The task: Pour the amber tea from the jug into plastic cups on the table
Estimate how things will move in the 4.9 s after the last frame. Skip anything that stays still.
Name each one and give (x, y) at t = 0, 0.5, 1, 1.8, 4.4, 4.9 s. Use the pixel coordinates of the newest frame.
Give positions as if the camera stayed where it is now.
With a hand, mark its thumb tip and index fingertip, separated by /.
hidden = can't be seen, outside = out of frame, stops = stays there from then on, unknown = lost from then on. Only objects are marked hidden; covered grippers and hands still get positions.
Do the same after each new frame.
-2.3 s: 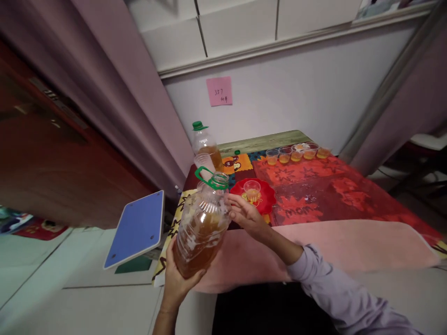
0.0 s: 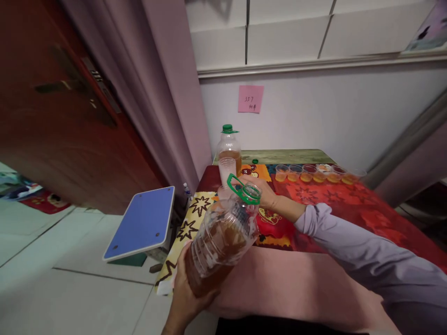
clear tea jug with green handle: (221, 242) (222, 239) (220, 238) (219, 236) (225, 232) (225, 231)
clear plastic cup: hidden hidden (243, 183) (274, 208) (278, 206) (278, 206)
left hand: (216, 282)/(188, 244) (217, 284)/(189, 243) (215, 281)/(189, 241) (217, 278)/(190, 240) (215, 273)/(185, 224) (216, 270)/(187, 220)
right hand: (237, 193)/(232, 190) (233, 201)/(232, 200) (242, 187)/(237, 187) (278, 212)/(274, 205) (269, 213)/(245, 207) (267, 212)/(246, 206)

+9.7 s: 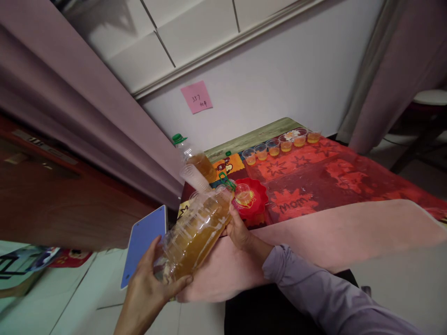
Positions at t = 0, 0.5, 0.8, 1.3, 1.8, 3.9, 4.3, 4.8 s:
clear tea jug with green handle: (194, 234) (194, 234) (195, 234) (199, 233) (177, 250) (171, 258) (184, 255) (193, 249)
clear plastic cup: (242, 195) (242, 195) (242, 195) (242, 195) (242, 195) (323, 138) (326, 142) (326, 142)
left hand: (188, 270)/(159, 236) (187, 270)/(159, 236) (187, 270)/(159, 235) (198, 268)/(173, 239) (198, 276)/(183, 256) (196, 268)/(189, 270) (205, 277)/(192, 264) (208, 279)/(189, 261)
right hand: (229, 203)/(215, 204) (230, 204)/(215, 204) (230, 204)/(215, 205) (225, 212)/(217, 203) (166, 269)/(179, 219) (315, 139)/(331, 130) (224, 192)/(224, 194) (205, 207)/(205, 210)

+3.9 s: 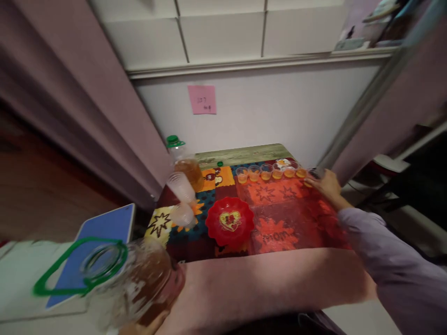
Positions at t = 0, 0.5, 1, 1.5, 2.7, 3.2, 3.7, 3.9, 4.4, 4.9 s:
clear tea jug with green handle: (133, 284) (149, 280) (163, 272) hidden hidden (181, 264) (181, 262) (169, 266) (167, 269) (171, 266)
clear plastic cup: (182, 215) (182, 215) (183, 222) (182, 221) (233, 216) stops
left hand: (163, 300)/(151, 300) (171, 312)/(156, 291) (174, 315)/(154, 287) unknown
right hand: (306, 178)/(320, 174) (218, 219)/(217, 220) (188, 226)/(187, 227) (185, 221)/(185, 222) (206, 266)/(214, 225) (202, 254)/(213, 221) (196, 256)/(210, 224) (187, 264)/(200, 227) (197, 252)/(202, 230) (209, 234)/(206, 224)

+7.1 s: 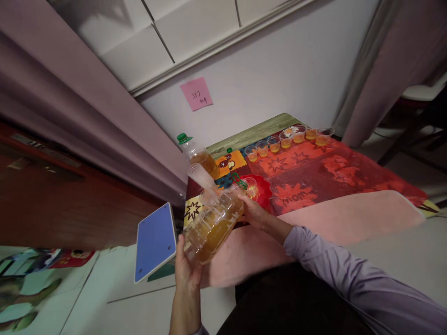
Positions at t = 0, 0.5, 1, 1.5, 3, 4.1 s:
clear tea jug with green handle: (212, 225) (212, 224) (213, 224) (213, 224) (214, 225) (207, 218)
left hand: (185, 236)/(194, 228) (185, 235)/(193, 227) (185, 236)/(193, 226) (185, 235)/(193, 227) (188, 238)/(200, 230) (217, 244)/(188, 217)
right hand: (236, 195)/(229, 198) (237, 195)/(229, 198) (237, 195)/(229, 198) (237, 196)/(229, 199) (234, 197)/(230, 196) (210, 213)/(211, 203)

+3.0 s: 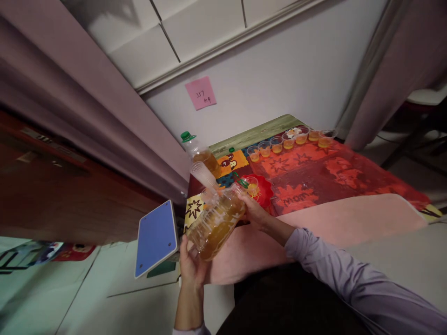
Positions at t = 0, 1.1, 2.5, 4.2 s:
clear tea jug with green handle: (214, 222) (209, 215) (199, 224) (197, 230)
clear plastic cup: (251, 187) (251, 187) (295, 145) (297, 149)
left hand: (189, 234)/(201, 228) (218, 241)/(189, 214) (207, 236)/(177, 221) (208, 246)/(175, 233)
right hand: (236, 195)/(231, 195) (212, 210)/(213, 200) (286, 151)/(295, 141) (212, 203)/(212, 205)

